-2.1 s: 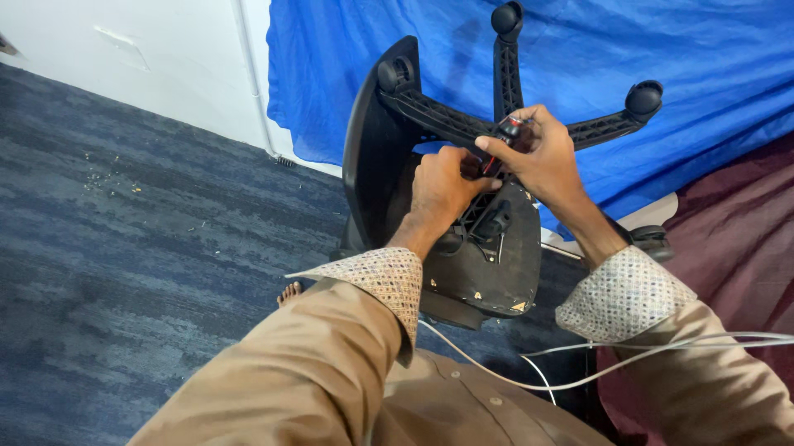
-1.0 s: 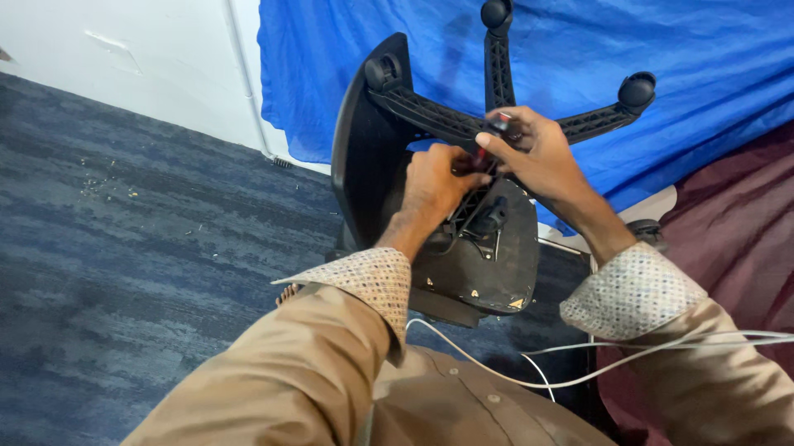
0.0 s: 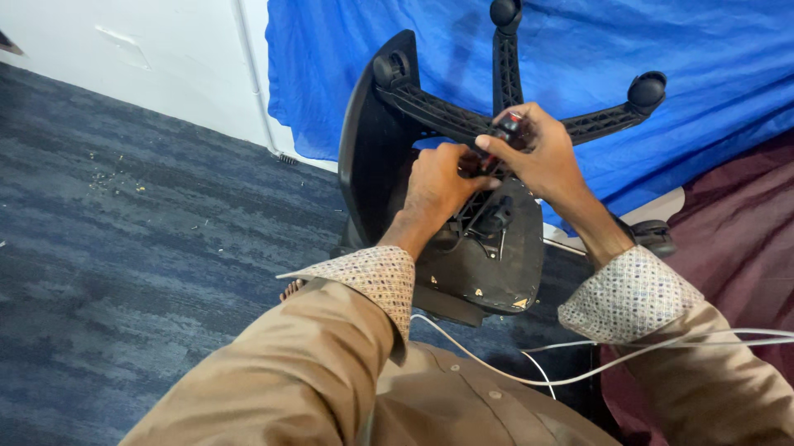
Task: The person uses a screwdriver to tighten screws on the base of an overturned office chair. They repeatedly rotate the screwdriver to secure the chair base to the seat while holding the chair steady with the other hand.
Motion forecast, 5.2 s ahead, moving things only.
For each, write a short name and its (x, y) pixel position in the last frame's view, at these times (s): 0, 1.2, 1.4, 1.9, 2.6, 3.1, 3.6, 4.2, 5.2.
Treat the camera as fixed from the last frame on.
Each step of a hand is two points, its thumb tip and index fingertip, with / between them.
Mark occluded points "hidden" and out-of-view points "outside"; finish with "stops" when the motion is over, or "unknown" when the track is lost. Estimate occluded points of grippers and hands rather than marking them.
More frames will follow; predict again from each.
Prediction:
left hand: (492, 183)/(475, 165) (481, 177)/(469, 158) (489, 187)/(469, 166) (487, 181)/(467, 150) (481, 181)/(463, 168) (495, 179)/(485, 158) (488, 185)/(485, 170) (487, 185)/(476, 173) (499, 184)/(483, 171)

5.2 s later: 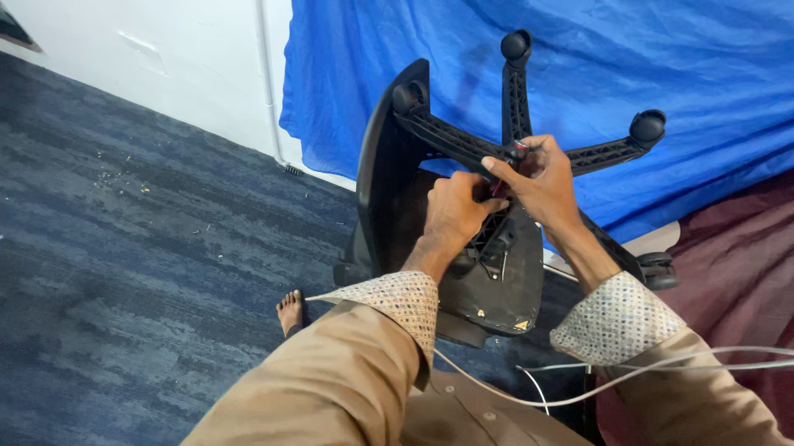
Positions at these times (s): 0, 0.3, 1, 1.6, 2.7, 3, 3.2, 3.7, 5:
left hand: (503, 205)/(488, 191) (501, 199)/(487, 177) (501, 211)/(471, 186) (502, 213)/(476, 191) (502, 210)/(475, 187) (498, 204)/(483, 183) (500, 207)/(478, 192) (498, 208)/(474, 191) (501, 198)/(484, 179)
right hand: (492, 162)/(509, 152) (509, 166)/(503, 141) (492, 176)/(502, 156) (490, 174)/(504, 162) (491, 175)/(507, 151) (505, 169)/(499, 142) (490, 170)/(507, 146) (490, 170)/(509, 147) (502, 167)/(505, 151)

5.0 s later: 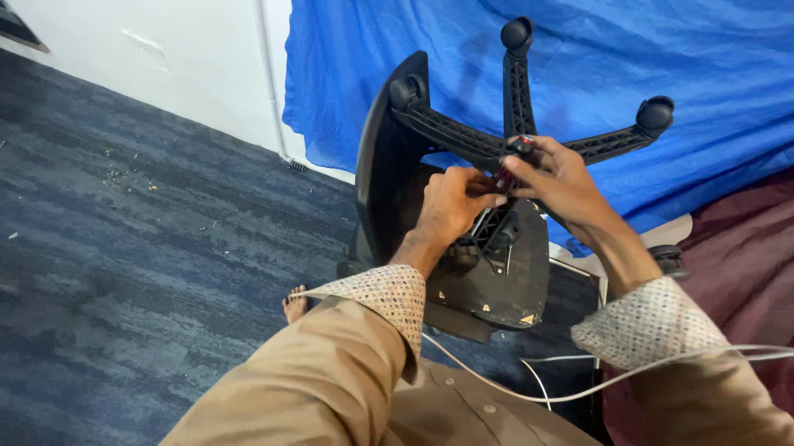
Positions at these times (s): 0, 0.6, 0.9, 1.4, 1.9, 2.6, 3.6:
right hand: (507, 165)/(511, 149) (513, 163)/(509, 139) (495, 166)/(514, 150) stops

